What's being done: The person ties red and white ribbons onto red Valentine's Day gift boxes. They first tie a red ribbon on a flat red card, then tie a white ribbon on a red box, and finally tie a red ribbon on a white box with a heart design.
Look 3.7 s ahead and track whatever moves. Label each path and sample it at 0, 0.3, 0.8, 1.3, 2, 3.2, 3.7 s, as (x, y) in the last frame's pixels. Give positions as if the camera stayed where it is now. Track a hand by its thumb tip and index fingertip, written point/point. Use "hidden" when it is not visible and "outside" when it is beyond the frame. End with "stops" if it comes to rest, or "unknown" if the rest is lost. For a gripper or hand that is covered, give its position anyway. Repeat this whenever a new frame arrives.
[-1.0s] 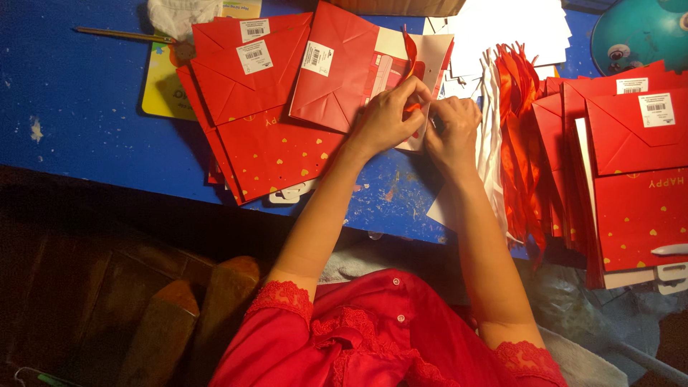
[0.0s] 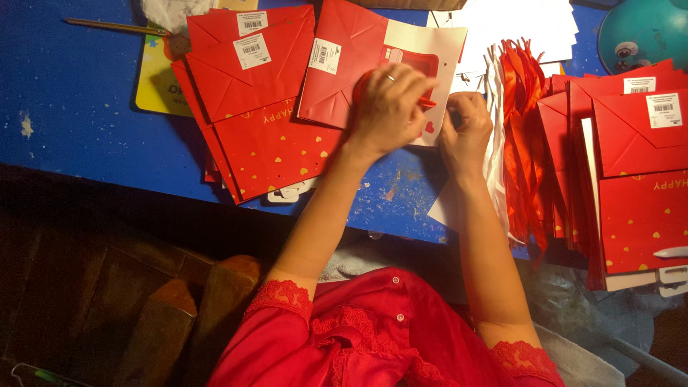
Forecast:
red satin ribbon: (396, 95) (372, 88) (413, 104) (413, 104) (413, 107) (415, 109) (419, 109)
left hand: (417, 103)/(434, 80) (433, 109)/(428, 104) (443, 107)/(428, 99) (439, 104)/(419, 98) (439, 104)/(418, 102) stops
right hand: (444, 109)/(446, 105) (448, 110)/(449, 106) (451, 104)/(448, 90) (464, 94)/(457, 87) (438, 108)/(440, 104) (435, 110)/(438, 107) (458, 105)/(462, 102)

